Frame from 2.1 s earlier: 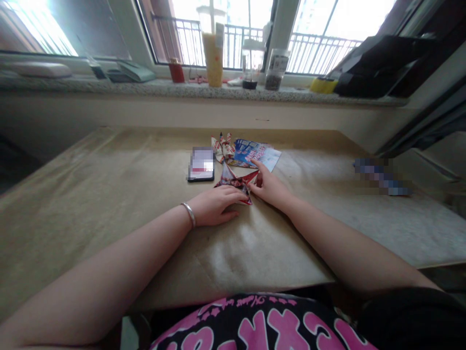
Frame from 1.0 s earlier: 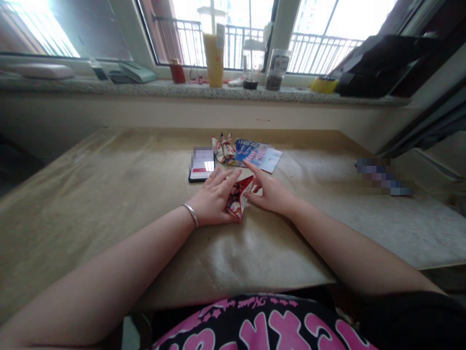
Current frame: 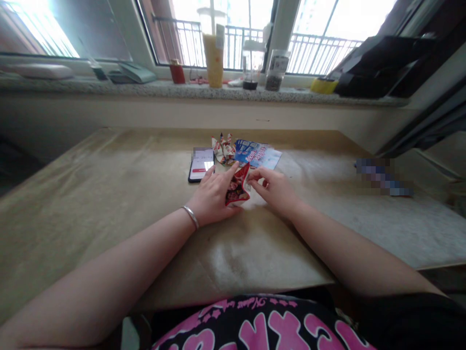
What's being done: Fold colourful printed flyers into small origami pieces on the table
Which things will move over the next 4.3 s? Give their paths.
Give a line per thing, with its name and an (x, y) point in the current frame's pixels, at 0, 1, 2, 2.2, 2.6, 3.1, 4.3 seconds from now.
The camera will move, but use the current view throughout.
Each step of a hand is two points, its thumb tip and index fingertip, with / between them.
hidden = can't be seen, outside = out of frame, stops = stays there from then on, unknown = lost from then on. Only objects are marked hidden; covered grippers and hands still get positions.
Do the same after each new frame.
left hand: (240, 208)/(238, 163) (236, 194)/(233, 159) (241, 213)/(246, 198) (242, 213)/(247, 198) (248, 212)/(249, 193) (247, 209)/(247, 191) (241, 206)/(243, 187)
right hand: (251, 182)/(249, 183) (251, 185)/(246, 186) (247, 184)/(254, 188) (250, 188)/(256, 191) (252, 188)/(256, 191) (250, 187)/(256, 190) (251, 191)/(243, 183)

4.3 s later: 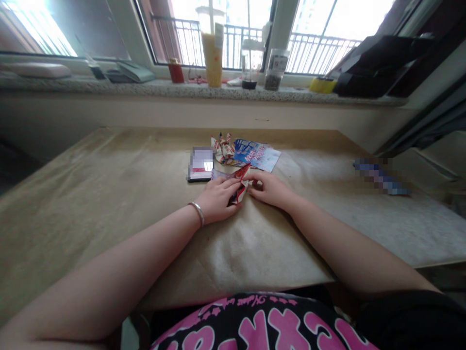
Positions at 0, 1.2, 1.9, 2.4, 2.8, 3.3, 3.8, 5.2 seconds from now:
red and white folded flyer: (241, 184) (237, 172) (237, 178) (234, 182) (233, 185) (234, 184) (236, 186) (239, 175)
left hand: (240, 205)/(242, 186) (242, 195)/(244, 177) (244, 200)/(244, 176) (245, 204)/(235, 169) (245, 212)/(235, 163) (246, 212)/(233, 158) (243, 200)/(238, 159) (231, 172)/(231, 172)
right hand: (250, 190)/(242, 182) (248, 183)/(243, 175) (251, 180)/(245, 178) (248, 186)/(238, 177) (246, 189)/(240, 187) (246, 187)/(239, 187) (249, 188)/(243, 188) (256, 178)/(253, 176)

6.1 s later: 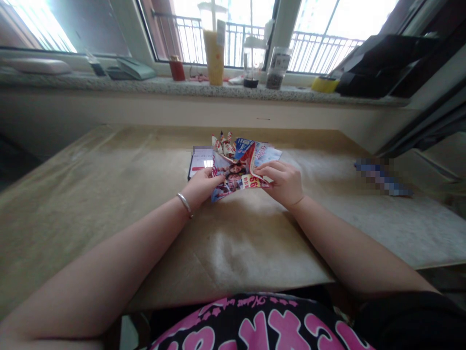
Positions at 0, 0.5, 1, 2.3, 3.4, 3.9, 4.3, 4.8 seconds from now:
red and white folded flyer: (237, 175) (233, 185) (230, 192) (226, 194) (226, 197) (233, 182) stops
left hand: (230, 177)/(228, 178) (225, 178)/(220, 159) (229, 179)/(234, 169) (229, 187)/(228, 156) (235, 177)/(243, 174) (240, 190)/(242, 168) (240, 187)/(239, 160) (243, 190)/(241, 171)
right hand: (253, 180)/(255, 178) (248, 184)/(249, 182) (243, 194)/(241, 193) (246, 193)/(237, 192) (240, 192)/(241, 190) (243, 186)/(246, 184) stops

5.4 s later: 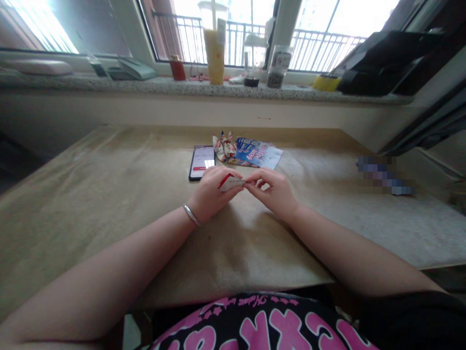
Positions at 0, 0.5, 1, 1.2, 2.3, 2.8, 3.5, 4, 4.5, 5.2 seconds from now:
red and white folded flyer: (233, 182) (233, 181) (235, 182) (240, 177) (240, 183) (240, 182) (237, 183) (240, 178) stops
left hand: (243, 186)/(239, 180) (242, 184)/(237, 184) (241, 185)/(238, 182) (236, 177)/(234, 171) (245, 190)/(238, 184) (244, 189)/(241, 186) (243, 184)/(243, 177) (239, 179)/(237, 179) (234, 183)/(234, 184) (237, 182)/(234, 185)
right hand: (245, 186)/(245, 186) (246, 186)/(245, 185) (247, 184)/(246, 185) (254, 179)/(251, 180) (247, 184)/(248, 185) (245, 185)/(244, 185) (245, 186)/(244, 189) (248, 181)/(245, 180) stops

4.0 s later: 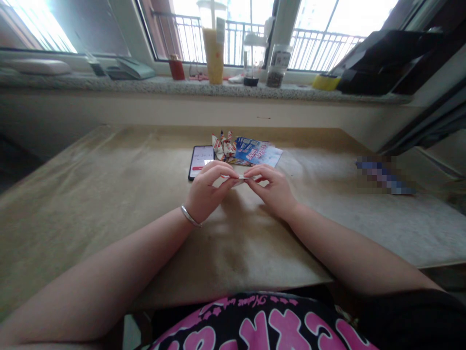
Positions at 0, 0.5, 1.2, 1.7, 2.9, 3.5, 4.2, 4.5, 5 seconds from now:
left hand: (238, 179)/(236, 179) (233, 183)/(233, 184) (236, 182)/(233, 185) (241, 186)/(235, 187) (241, 187)/(234, 194) (239, 186)/(230, 193) (235, 184)/(231, 186) (229, 178)/(227, 180) (228, 176)/(228, 173)
right hand: (247, 181)/(244, 180) (251, 181)/(248, 183) (250, 181)/(250, 182) (246, 184)/(245, 187) (247, 189)/(245, 191) (253, 185)/(250, 186) stops

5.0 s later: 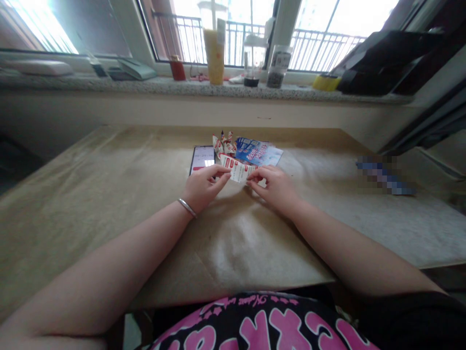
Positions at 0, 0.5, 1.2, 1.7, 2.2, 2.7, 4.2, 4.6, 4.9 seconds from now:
red and white folded flyer: (238, 170) (237, 174) (240, 178) (241, 182) (238, 182) (238, 183) (237, 173) stops
left hand: (229, 176)/(229, 173) (226, 175)/(218, 161) (232, 190)/(241, 172) (231, 195)/(236, 185) (233, 190)/(232, 180) (229, 189)/(230, 178) (239, 182)/(234, 171) (239, 183)/(233, 171) (239, 185)/(234, 175)
right hand: (251, 183)/(249, 183) (250, 187)/(248, 187) (248, 177)/(255, 170) (248, 183)/(248, 170) (243, 187)/(242, 177) (244, 193)/(241, 175) (245, 177)/(247, 175) (243, 178)/(245, 178) (241, 184)/(241, 179)

